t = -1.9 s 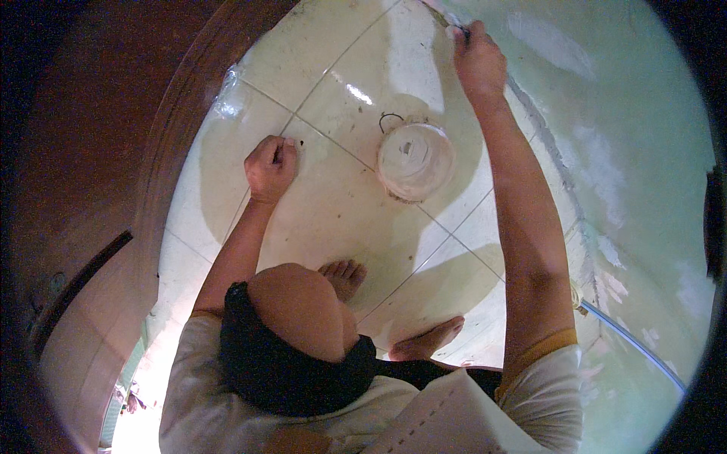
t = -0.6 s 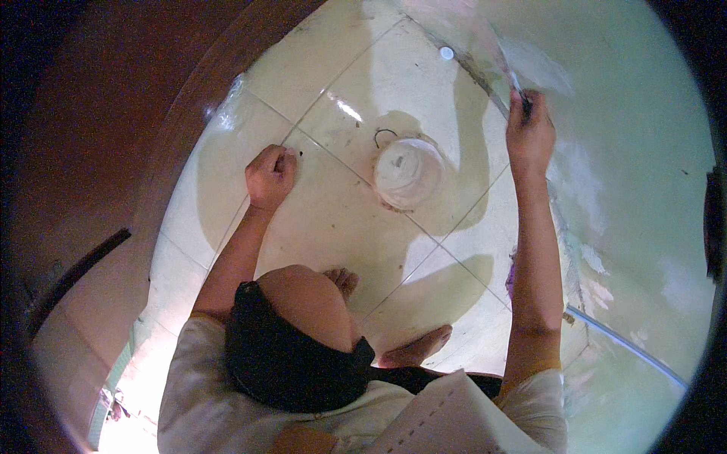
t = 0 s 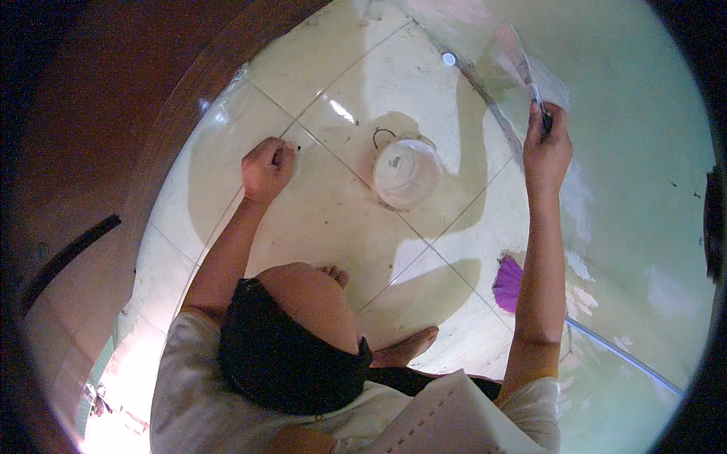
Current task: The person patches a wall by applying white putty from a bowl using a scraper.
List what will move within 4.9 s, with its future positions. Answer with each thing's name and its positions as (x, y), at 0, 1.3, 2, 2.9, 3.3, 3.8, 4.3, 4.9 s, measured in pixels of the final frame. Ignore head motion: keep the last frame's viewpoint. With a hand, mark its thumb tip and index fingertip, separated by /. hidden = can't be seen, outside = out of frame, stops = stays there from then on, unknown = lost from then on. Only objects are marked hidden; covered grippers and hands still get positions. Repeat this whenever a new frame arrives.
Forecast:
clear plastic putty bowl: (406, 173) (406, 173) (404, 175) (409, 199) stops
black-handled putty scraper: (530, 84) (542, 303) (539, 269) (540, 95) (572, 128) (605, 146) (602, 146) (603, 170)
left hand: (287, 146)/(282, 151) (337, 157)/(339, 163) (373, 185)/(368, 185) (379, 209)/(372, 205) stops
right hand: (529, 100)/(536, 101) (543, 326)/(549, 318) (542, 286)/(546, 277) (546, 109)/(549, 105) (579, 142)/(581, 135) (610, 159)/(612, 154) (610, 163)/(612, 157) (606, 184)/(608, 178)

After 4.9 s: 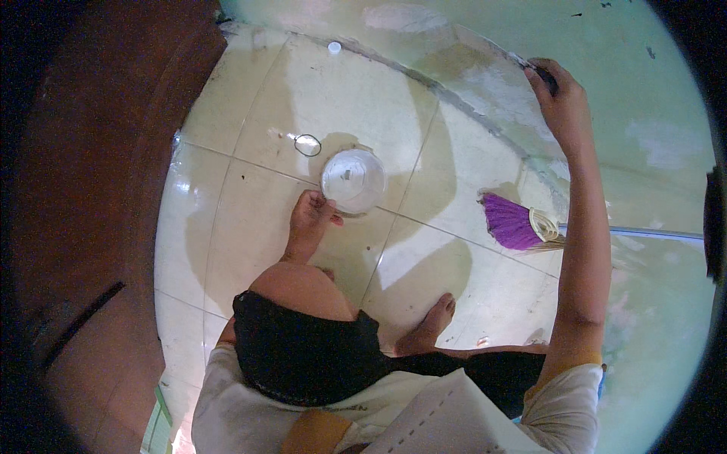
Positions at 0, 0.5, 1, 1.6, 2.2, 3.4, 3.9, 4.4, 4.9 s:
clear plastic putty bowl: (353, 182) (353, 180) (352, 181) (352, 181) (352, 179) (355, 180) (354, 180) (353, 178) (413, 114)
black-handled putty scraper: (517, 60) (479, 56) (513, 60) (526, 57) (521, 92) (486, 55) (465, 73) (560, 144) (566, 222)
left hand: (332, 201)/(327, 201) (334, 199)/(328, 201) (332, 200)/(326, 201) (332, 200)/(327, 201) (332, 201)/(326, 202) (334, 200)/(329, 200) (333, 199)/(327, 200) (336, 196)/(326, 197) (402, 109)/(386, 105)
right hand: (526, 71)/(528, 65) (491, 60)/(505, 58) (522, 64)/(538, 62) (536, 66)/(550, 65) (549, 100)/(546, 106) (514, 47)/(512, 51) (489, 62)/(489, 70) (591, 154)/(584, 162) (575, 255)/(569, 251)

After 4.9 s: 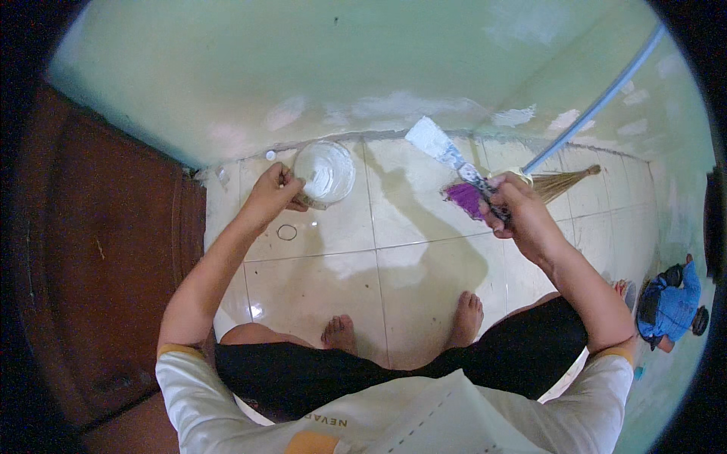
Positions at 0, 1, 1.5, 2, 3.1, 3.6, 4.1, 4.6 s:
clear plastic putty bowl: (324, 174) (401, 150) (410, 152) (396, 114) (384, 95) (382, 89) (372, 84) (379, 86)
black-handled putty scraper: (463, 168) (465, 183) (470, 174) (458, 168) (431, 173) (438, 174) (428, 177) (431, 173)
left hand: (302, 179)/(295, 182) (370, 180)/(365, 167) (375, 176)/(372, 166) (372, 161)/(352, 151) (381, 155)/(356, 143) (379, 156)/(353, 138) (381, 161)/(342, 110) (393, 161)/(349, 115)
right hand: (498, 189)/(490, 190) (501, 209)/(497, 189) (498, 194)/(494, 181) (490, 196)/(477, 171) (456, 217)/(446, 170) (462, 223)/(449, 170) (455, 237)/(435, 175) (466, 221)/(425, 180)

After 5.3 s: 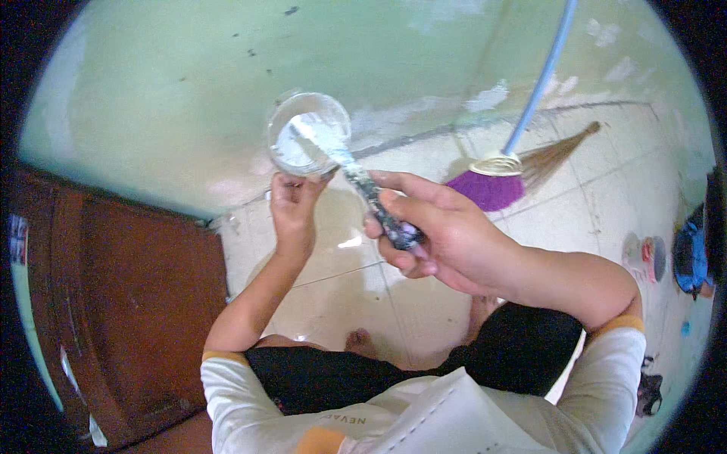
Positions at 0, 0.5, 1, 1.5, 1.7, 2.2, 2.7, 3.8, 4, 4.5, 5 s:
clear plastic putty bowl: (309, 135) (351, 193) (369, 211) (361, 208) (359, 198) (363, 218) (372, 214) (359, 222) stops
black-handled putty scraper: (352, 173) (376, 173) (400, 166) (621, 169) (621, 155) (517, 122) (498, 115) (494, 112) (502, 104) (503, 111) (527, 94)
left hand: (315, 176)/(306, 177) (341, 205)/(339, 208) (349, 217)/(350, 222) (333, 211)/(337, 217) (325, 200)/(328, 206) (320, 227)/(329, 215) (338, 223)/(343, 220) (326, 230)/(326, 220) (329, 231)/(328, 220) (325, 230)/(326, 219) (328, 226)/(332, 217)
right hand: (391, 192)/(368, 186) (404, 196)/(384, 183) (419, 198)/(422, 180) (633, 207)/(628, 187) (628, 177)/(626, 171) (520, 124)/(524, 123) (501, 119)/(506, 116) (496, 115)/(503, 117) (505, 106)/(511, 107) (508, 113)/(514, 113) (536, 101)/(539, 98)

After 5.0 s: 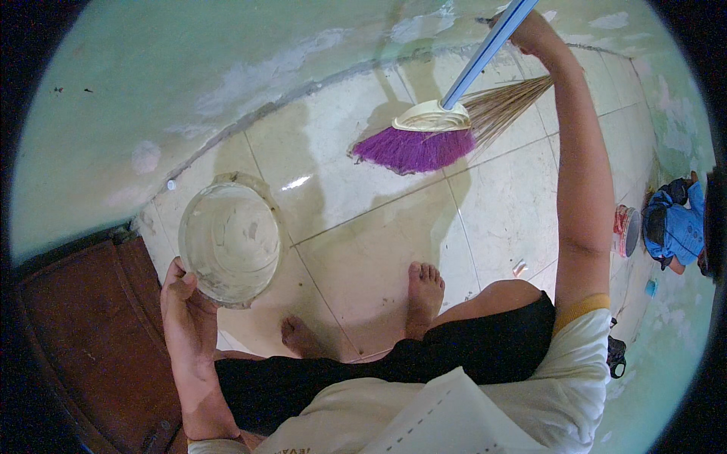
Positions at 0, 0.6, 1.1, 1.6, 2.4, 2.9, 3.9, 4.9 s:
black-handled putty scraper: (479, 20) (491, 14) (484, 16) (464, 28) (470, 6) (456, 16) hidden (487, 1)
right hand: (492, 30)/(497, 27) (499, 20)/(509, 24) (491, 18)/(499, 14) (475, 27)/(482, 24) (473, 2)/outside (464, 12)/(477, 7) outside (493, 2)/outside

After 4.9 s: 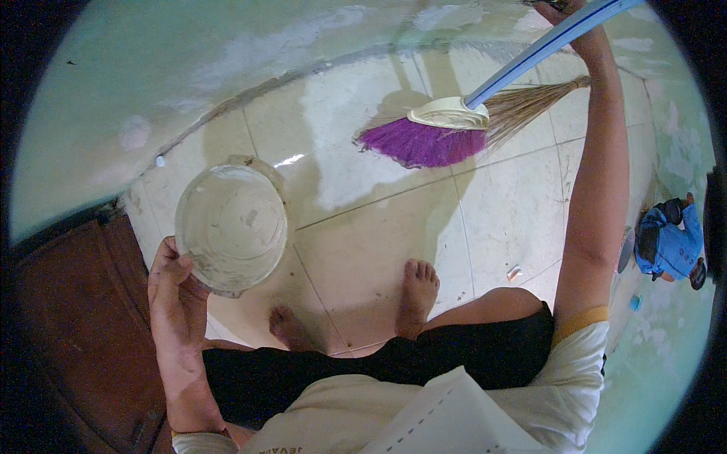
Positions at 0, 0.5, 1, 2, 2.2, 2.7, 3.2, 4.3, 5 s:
black-handled putty scraper: (529, 3) (537, 2) (537, 5) (482, 28) (465, 28) (507, 25) (520, 18) (489, 45) (545, 12)
right hand: (536, 6)/(544, 5) (538, 6)/(545, 4) (553, 8)/(559, 8) (496, 28)/(498, 26) (474, 31)/(477, 29) (521, 30)/(521, 29) (537, 27)/(534, 25) (496, 52)/(501, 47) (567, 28)/(570, 21)

